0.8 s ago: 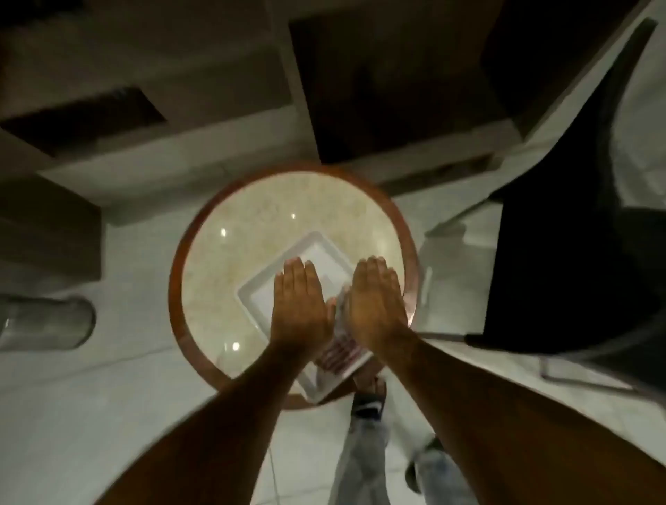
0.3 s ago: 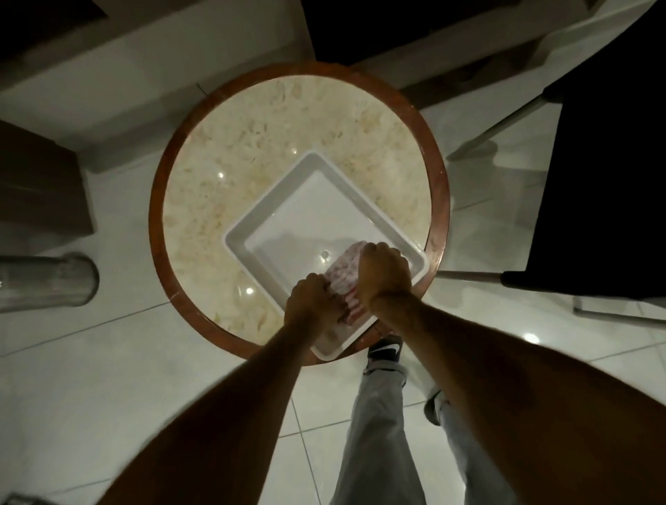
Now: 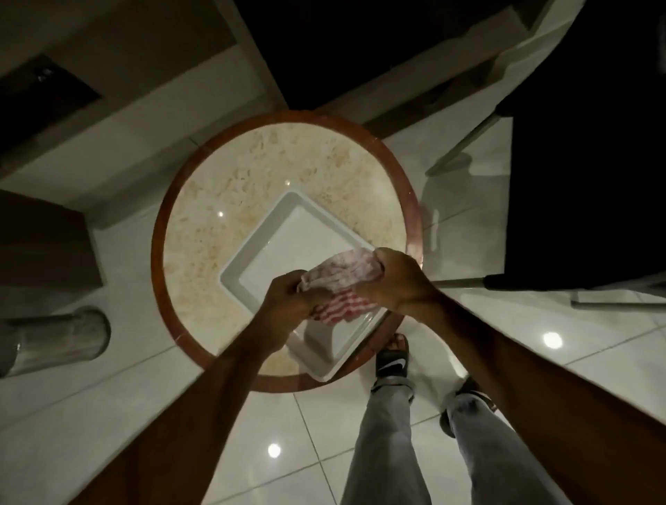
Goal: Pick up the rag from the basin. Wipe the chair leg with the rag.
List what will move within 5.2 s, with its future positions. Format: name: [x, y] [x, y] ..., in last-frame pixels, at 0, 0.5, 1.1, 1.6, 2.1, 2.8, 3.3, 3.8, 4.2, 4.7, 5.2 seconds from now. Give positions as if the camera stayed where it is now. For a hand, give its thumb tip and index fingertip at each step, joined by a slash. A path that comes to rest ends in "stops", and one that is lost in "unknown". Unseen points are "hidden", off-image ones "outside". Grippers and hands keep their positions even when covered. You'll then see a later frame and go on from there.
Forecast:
red and white striped rag: [341, 284] [637, 367] outside outside outside [663, 322] outside outside [635, 320] [641, 321] outside
left hand: [329, 297]/[327, 289] [585, 348]/[596, 331] outside outside outside outside outside outside outside outside outside
right hand: [351, 286]/[359, 268] [619, 367]/[606, 339] outside outside outside [654, 303]/[640, 303] outside/[647, 307] [664, 300]/outside [606, 309]/[598, 304] [608, 301]/[611, 302] [646, 290]/outside

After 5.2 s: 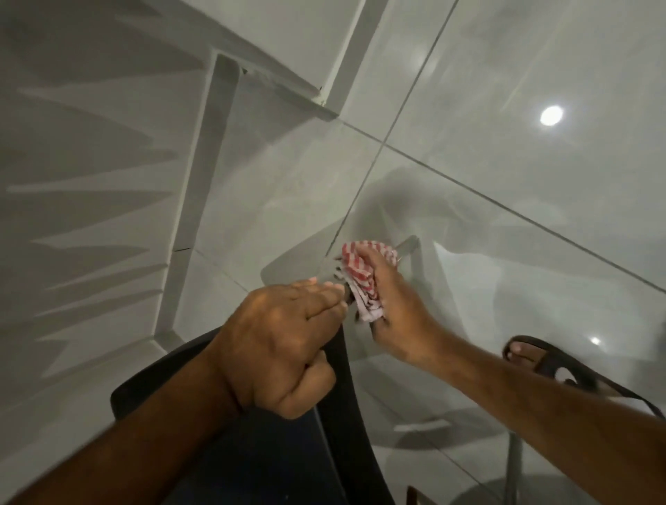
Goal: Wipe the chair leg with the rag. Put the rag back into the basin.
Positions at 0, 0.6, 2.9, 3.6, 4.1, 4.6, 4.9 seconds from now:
red and white striped rag: [365, 274] [401, 240] [504, 455] [494, 501] [523, 503] outside hidden
left hand: [321, 352]/[331, 314] [320, 352]/[321, 326] unknown
right hand: [361, 314]/[354, 254] [410, 259]/[396, 244] [511, 474]/[500, 445] outside/[487, 478] outside/[505, 486] outside unknown

